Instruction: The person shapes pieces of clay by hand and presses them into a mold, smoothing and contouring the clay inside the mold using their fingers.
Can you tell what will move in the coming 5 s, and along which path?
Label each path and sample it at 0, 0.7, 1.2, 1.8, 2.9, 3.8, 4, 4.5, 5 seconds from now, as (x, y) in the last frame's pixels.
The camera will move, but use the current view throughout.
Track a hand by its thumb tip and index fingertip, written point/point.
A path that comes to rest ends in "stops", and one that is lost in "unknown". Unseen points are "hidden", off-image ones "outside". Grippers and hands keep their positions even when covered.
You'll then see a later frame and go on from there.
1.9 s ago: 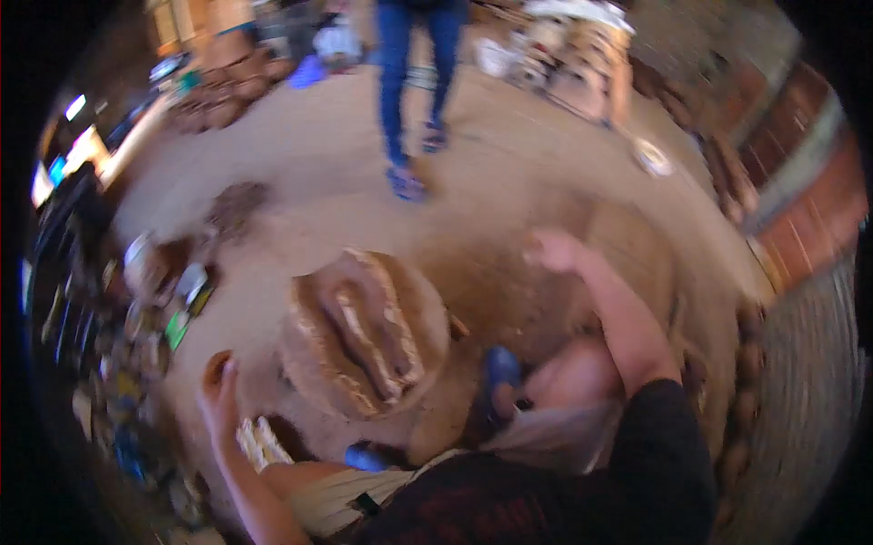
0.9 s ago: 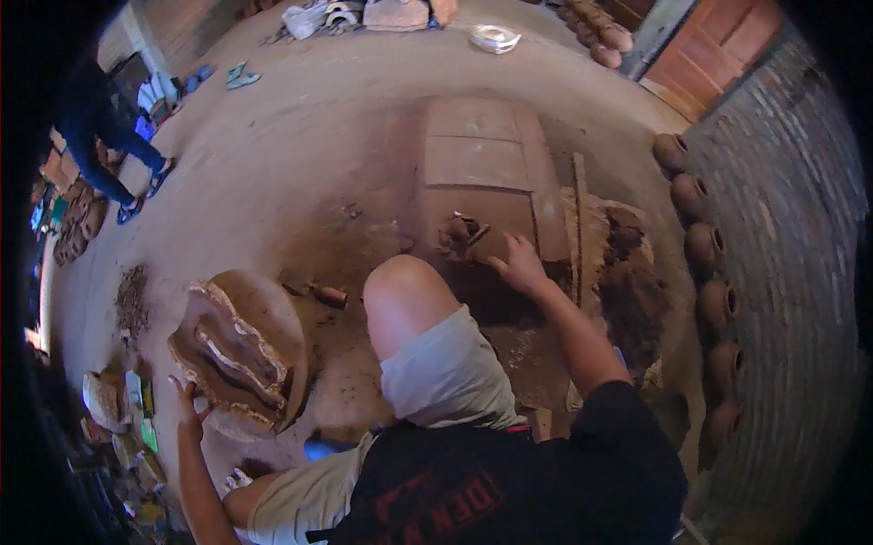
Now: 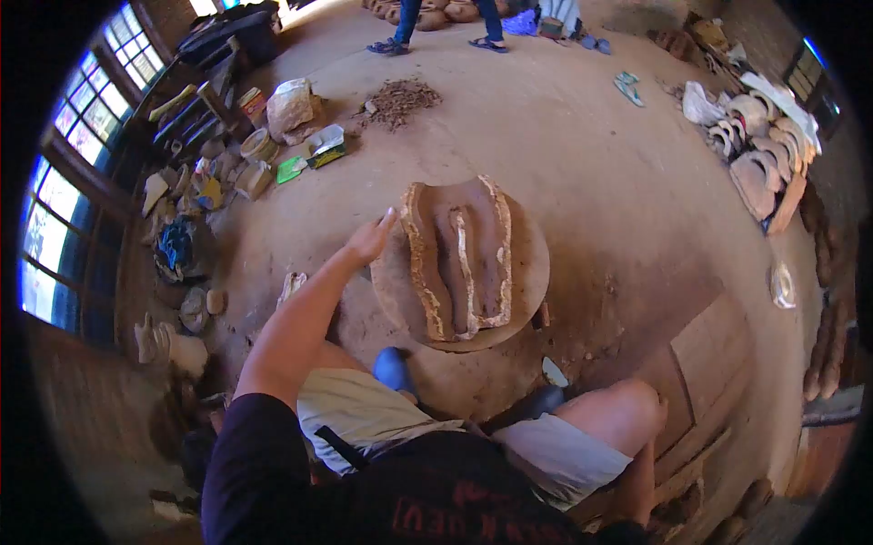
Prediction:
lump of brown clay: hidden (518, 327) (484, 367) (477, 338) (467, 356) (491, 366) (500, 365) (648, 360) (477, 292)
left hand: (392, 211)/(394, 217) (521, 274)/(555, 264) (479, 324)/(510, 305) (476, 343)/(499, 293) (466, 312)/(505, 328) (494, 377)/(510, 350) (505, 378)/(519, 344) (642, 386)/(658, 306) (485, 270)/(494, 260)
right hand: (649, 392)/(657, 397) (569, 398)/(589, 298) (474, 360)/(498, 357) (440, 374)/(467, 292) (459, 337)/(485, 332) (491, 401)/(508, 380) (496, 396)/(508, 373) (666, 343)/(661, 341) (703, 380)/(693, 392)

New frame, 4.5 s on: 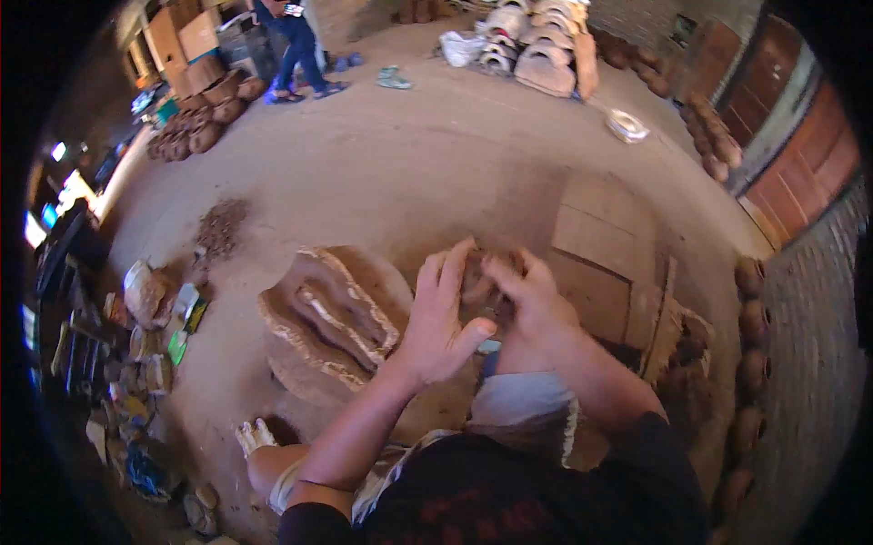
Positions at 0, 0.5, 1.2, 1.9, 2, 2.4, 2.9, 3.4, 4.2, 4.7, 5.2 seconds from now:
lump of brown clay: (483, 283) (337, 338) (323, 357) (307, 380) (309, 368) (301, 369) (323, 343) (313, 347) (275, 336) stops
left hand: (487, 307)/(454, 241) (325, 319)/(335, 306) (346, 369)/(342, 299) (256, 370)/(277, 309) (260, 390)/(280, 316) (252, 362)/(264, 312) (296, 344)/(271, 316) (300, 337)/(317, 356) (275, 333)/(270, 335) stops
right hand: (489, 260)/(491, 261) (592, 249)/(595, 265) (390, 318)/(369, 274) (308, 353)/(299, 307) (306, 315)/(303, 294) (308, 329)/(293, 305) (330, 305)/(306, 304) (302, 360)/(304, 345) (298, 285)/(301, 280) (304, 288)/(316, 285) (307, 285)/(321, 290)

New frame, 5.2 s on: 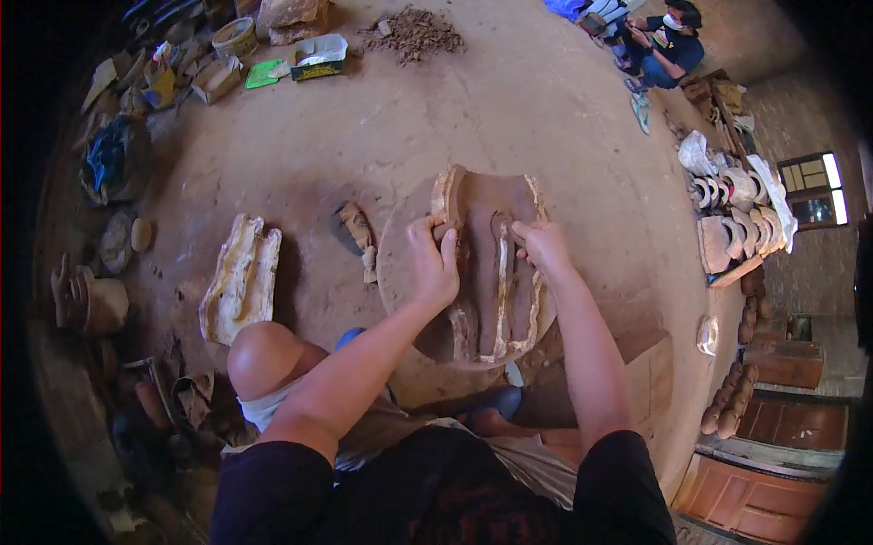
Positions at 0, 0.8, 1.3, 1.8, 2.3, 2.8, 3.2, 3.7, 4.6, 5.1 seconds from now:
right hand: (514, 221)/(514, 236) (515, 258)/(515, 266) (515, 274)/(522, 275) (518, 287)/(524, 285) (518, 301)/(520, 298) (513, 331)/(516, 321) (516, 357)/(513, 335) (519, 334)/(512, 319) (518, 218)/(520, 223) (514, 268)/(521, 271)

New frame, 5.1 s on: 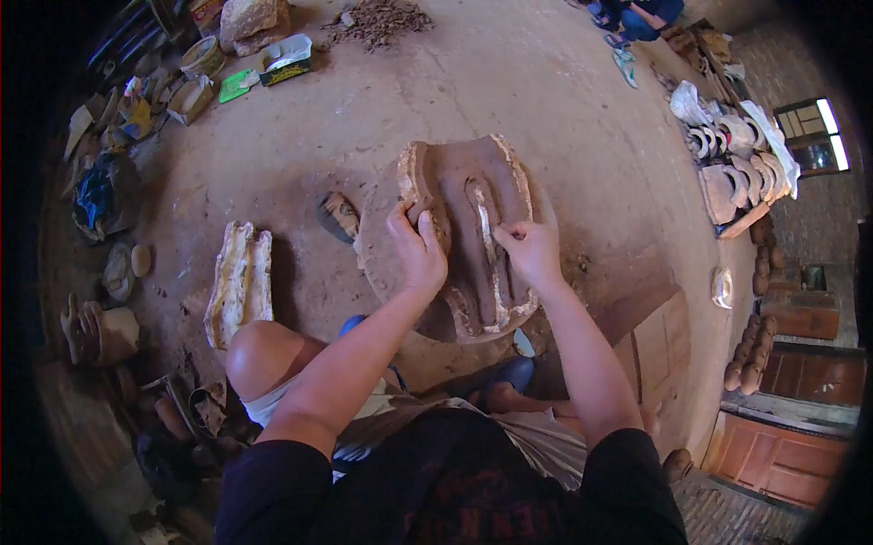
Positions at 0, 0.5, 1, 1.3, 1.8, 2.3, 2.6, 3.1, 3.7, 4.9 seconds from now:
clay-lined plaster mold: (476, 238) (473, 239) (473, 239) (473, 240) (475, 242) (493, 237) (493, 230) (492, 235) (473, 235) (476, 233)
lump of brown clay: (415, 214) (415, 214) (415, 213) (415, 213) (416, 205) (530, 284) (504, 317) (452, 213) (413, 195) (424, 220)
left hand: (424, 214)/(405, 201) (424, 215)/(407, 202) (424, 214)/(407, 201) (424, 215)/(407, 201) (423, 206)/(408, 195) (528, 268)/(521, 275) (530, 297)/(512, 320) (482, 205)/(475, 214) (425, 188)/(417, 192) (431, 224)/(415, 211)
right hand: (495, 233)/(503, 235) (497, 247)/(503, 244) (500, 261)/(505, 268) (501, 272)/(507, 276) (503, 317)/(508, 314) (533, 295)/(542, 271) (508, 325)/(521, 313) (543, 256)/(545, 247) (523, 196)/(516, 192) (482, 224)/(504, 202)

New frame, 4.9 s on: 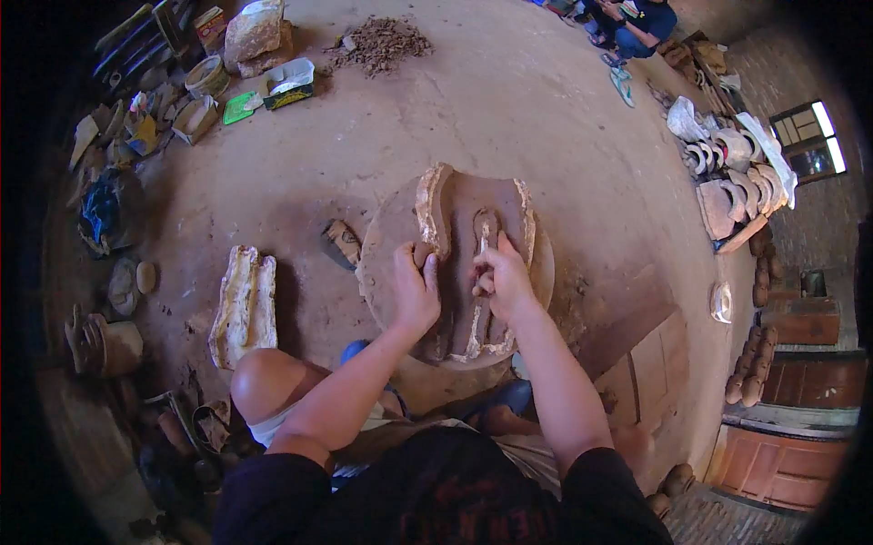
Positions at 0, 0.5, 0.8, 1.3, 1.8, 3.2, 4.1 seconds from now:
lump of brown clay: (423, 253) (420, 246) (421, 242) (423, 237) (426, 228) (410, 262) (409, 266)
left hand: (430, 257)/(414, 244) (429, 252)/(415, 239) (429, 245)/(416, 232) (430, 240)/(418, 227) (435, 233)/(423, 219) (416, 258)/(404, 251) (414, 264)/(405, 254)
right hand: (479, 258)/(500, 234) (485, 241)/(487, 224) (484, 236)/(484, 232) (486, 239)/(492, 213) (495, 249)/(478, 223) (446, 232)/(450, 239) (456, 319)/(462, 321)

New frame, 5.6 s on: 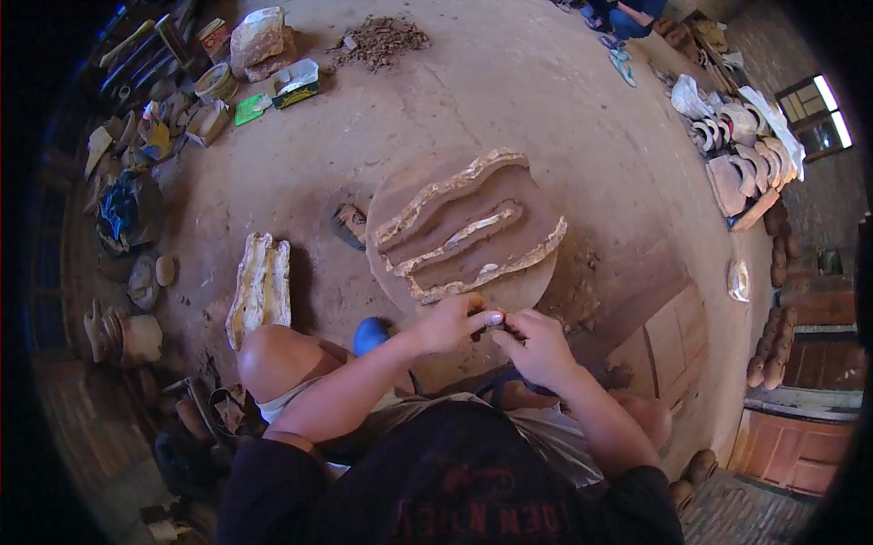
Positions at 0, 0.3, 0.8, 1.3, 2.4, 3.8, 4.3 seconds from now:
clay-lined plaster mold: (468, 229) (468, 229) (457, 229) (452, 235) (456, 236) (451, 238) (444, 237)
round turntable: (462, 236) (462, 236) (452, 245) (449, 246) (443, 246) (434, 248) (430, 248)
lump of brown clay: (491, 322) (481, 335) (449, 308) (408, 275) (396, 246) (394, 242) (391, 237)
left hand: (499, 312)/(491, 318) (490, 311)/(488, 325) (445, 280)/(453, 285) (412, 269)/(415, 276) (405, 240)/(398, 241) (401, 241)/(399, 242) (398, 239)/(396, 237)
right hand: (498, 344)/(499, 322) (491, 332)/(489, 314) (483, 292)/(486, 282) (433, 249)/(432, 237) (419, 241)/(430, 242) (432, 253)/(430, 247) (428, 248)/(441, 254)

